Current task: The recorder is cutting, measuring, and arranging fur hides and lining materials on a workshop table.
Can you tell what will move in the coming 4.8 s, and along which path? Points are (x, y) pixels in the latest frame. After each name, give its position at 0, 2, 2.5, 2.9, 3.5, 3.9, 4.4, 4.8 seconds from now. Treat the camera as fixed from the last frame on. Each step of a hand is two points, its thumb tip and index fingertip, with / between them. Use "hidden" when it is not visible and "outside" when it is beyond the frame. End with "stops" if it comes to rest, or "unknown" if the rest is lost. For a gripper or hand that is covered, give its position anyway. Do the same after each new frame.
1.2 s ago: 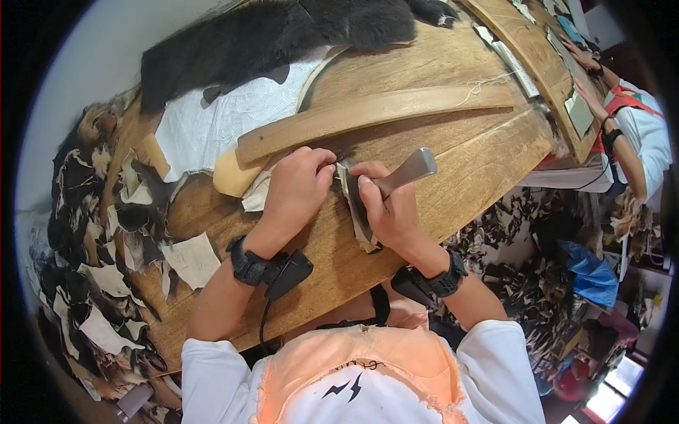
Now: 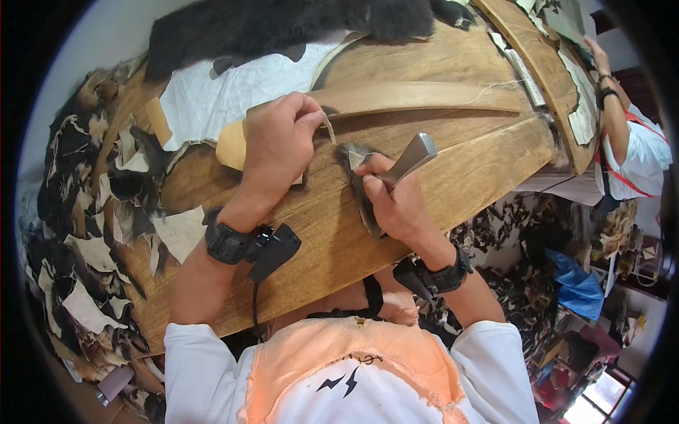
steel fan-bladed fur knife: (390, 176) (431, 147) stops
small fur-edged hide patch: (359, 175) (276, 208) (281, 211) (283, 210) (284, 208) (281, 203) (272, 209) (268, 215)
left hand: (314, 113)/(313, 113) (253, 196)/(243, 174) (267, 196)/(268, 183) (268, 196)/(269, 181) (268, 196)/(272, 180) (258, 193)/(261, 183) (247, 201)/(250, 191) (243, 210)/(246, 200)
right hand: (372, 176)/(367, 177) (303, 194)/(297, 180) (295, 194)/(294, 180) (291, 191)/(292, 180) (288, 187)/(290, 179) (366, 158)/(362, 157) (501, 135)/(493, 141) (520, 79)/(519, 78)

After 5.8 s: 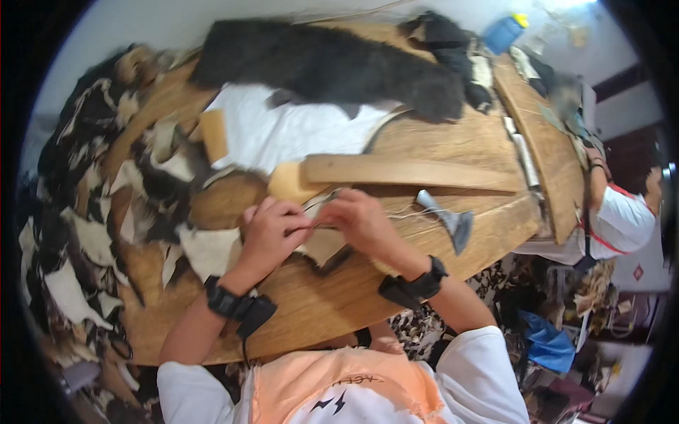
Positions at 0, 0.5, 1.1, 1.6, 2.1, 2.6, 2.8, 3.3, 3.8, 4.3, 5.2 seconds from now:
needle with white thread: (408, 213) (405, 216) (394, 215) (388, 217) (388, 219) (386, 239) (361, 233) (358, 284) (350, 296) (322, 240) (330, 242)
small fur-edged hide patch: (324, 246) (319, 247) (307, 247) (310, 253) (320, 250) (320, 252) (324, 251) (324, 249) (324, 247) (313, 254) (317, 251)
right hand: (330, 219)/(326, 219) (334, 217)/(331, 215) (317, 236)/(319, 213) (320, 252)/(312, 241) (519, 198)/(526, 177) (453, 225)/(444, 217) (369, 240)/(366, 233) (380, 297)/(380, 296) (374, 299)/(368, 300) (331, 256)/(328, 252) (334, 251)/(329, 247)

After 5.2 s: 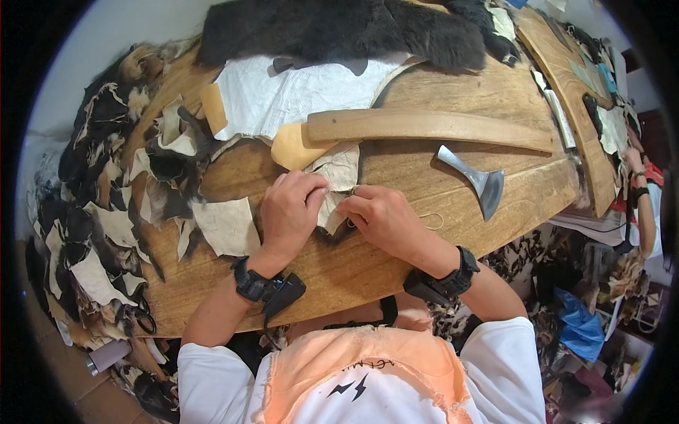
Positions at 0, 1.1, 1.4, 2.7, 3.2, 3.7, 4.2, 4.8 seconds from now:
steel fan-bladed fur knife: (476, 179) (476, 179) (476, 179) (476, 179) (476, 179) (476, 179) (476, 179) (467, 167)
long wooden slat: (435, 125) (435, 125) (435, 125) (435, 125) (423, 121) (459, 97) stops
white pattern sheet with tan backing: (297, 95) (297, 95) (297, 95) (297, 95) (296, 98) (301, 105) stops
needle with white thread: (345, 204) (341, 215) (392, 246) (564, 152) hidden hidden hidden hidden
left hand: (323, 189)/(321, 183) (315, 191)/(315, 185) (310, 188)/(309, 184) (339, 201)/(331, 204) (273, 157)/(264, 146) (301, 186)/(295, 177) (307, 204)/(310, 177) (313, 224)/(335, 205)
right hand: (351, 214)/(346, 210) (353, 226)/(348, 224) (434, 266)/(424, 264) (565, 149)/(565, 151) (491, 140)/(486, 110) (439, 195)/(438, 183) (367, 209)/(355, 198) (465, 182)/(472, 162)

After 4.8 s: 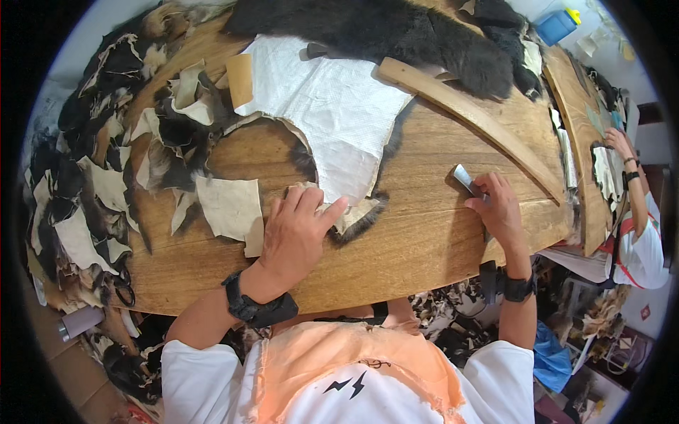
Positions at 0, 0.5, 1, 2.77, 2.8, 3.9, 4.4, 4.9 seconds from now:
steel fan-bladed fur knife: (475, 189) (491, 174) (364, 198) (316, 262) (296, 284) (327, 199) (335, 198) (342, 196)
small fur-edged hide patch: (355, 215) (349, 217) (315, 204) (359, 210) stops
small triangular fur offcut: hidden hidden hidden hidden hidden (373, 208) (367, 214) (423, 271)
left hand: (321, 220)/(346, 203) (304, 200)/(314, 187) (309, 188)/(309, 179) (328, 265)/(335, 223) (332, 272)/(345, 237) (351, 208)/(349, 215) (358, 207)/(354, 204) (365, 203)/(358, 201)
right hand: (470, 202)/(481, 185) (465, 170)/(458, 169) (342, 188)/(331, 189) (319, 238)/(329, 231) (305, 254)/(316, 246) (376, 202)/(380, 198) (374, 203)/(375, 200) (425, 232)/(431, 213)

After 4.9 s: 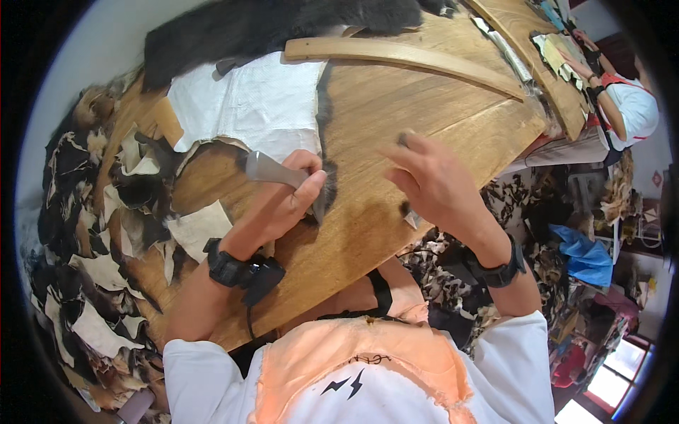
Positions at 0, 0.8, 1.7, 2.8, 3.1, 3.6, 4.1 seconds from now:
steel fan-bladed fur knife: (294, 179) (259, 108) (266, 165) (361, 98) (407, 42) (438, 53) (437, 50)
small fur-edged hide patch: (327, 189) (309, 196) (317, 201) (312, 190) stops
squarish cream hide scrap: (199, 229) (199, 229) (199, 229) (199, 229) (199, 229) (190, 206) hidden
bunch of black and cream fur scraps: (138, 189) (138, 189) (138, 189) (138, 189) (138, 189) (127, 190) (123, 204)
small triangular fur offcut: (411, 216) (411, 216) (411, 216) (390, 197) hidden hidden hidden
left hand: (321, 176)/(316, 179) (276, 223)/(275, 224) (280, 210)/(274, 209) (410, 224)/(402, 218) (260, 333)/(257, 331) (204, 223)/(172, 164) (146, 224)/(143, 212)
right hand: (390, 179)/(388, 158) (268, 125)/(264, 150) (276, 186)/(275, 187) (349, 100)/(339, 101) (413, 46)/(410, 36) (442, 62)/(438, 51) (444, 64)/(442, 57)

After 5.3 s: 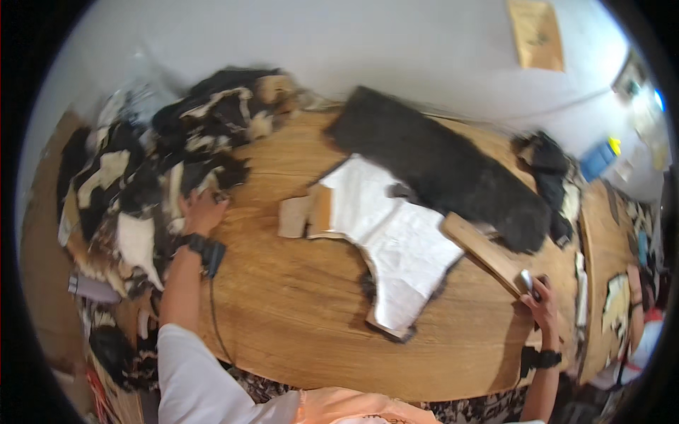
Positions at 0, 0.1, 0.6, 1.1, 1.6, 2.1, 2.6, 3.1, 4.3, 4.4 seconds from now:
steel fan-bladed fur knife: (532, 287) (527, 292) (559, 332) (552, 288) stops
long wooden slat: (490, 255) (494, 262) (556, 288) (570, 308) stops
white pattern sheet with tan backing: (390, 228) (390, 228) (390, 228) (390, 228) (390, 228) (394, 224) (376, 225) (327, 211) (328, 221) (328, 221)
large black fur pelt: (440, 167) (440, 167) (440, 167) (440, 167) (440, 167) (456, 179) (452, 188) (429, 231) (424, 237) (425, 235)
small fur-edged hide patch: (388, 332) (388, 332) (388, 332) (388, 332) (388, 332) (396, 331) hidden hidden (274, 279) (274, 279)
dark flat metal tool: (402, 192) (402, 192) (429, 205) (368, 172) (312, 144) (336, 150) stops
left hand: (225, 202)/(206, 193) (227, 203)/(217, 199) (388, 202)/(392, 184) (335, 178)/(330, 171) (294, 164)/(290, 154) (416, 306)/(425, 262) (386, 286)/(399, 264) (290, 266)/(305, 249) (408, 325)/(416, 292) (396, 321)/(401, 285)
right hand: (525, 297)/(529, 280) (520, 305)/(526, 283) (550, 339)/(561, 325) (543, 293)/(549, 283) (529, 257)/(535, 243) (516, 252)/(526, 238) (509, 261)/(510, 257) (452, 326)/(451, 304) (441, 329)/(442, 300) (441, 328)/(443, 300)

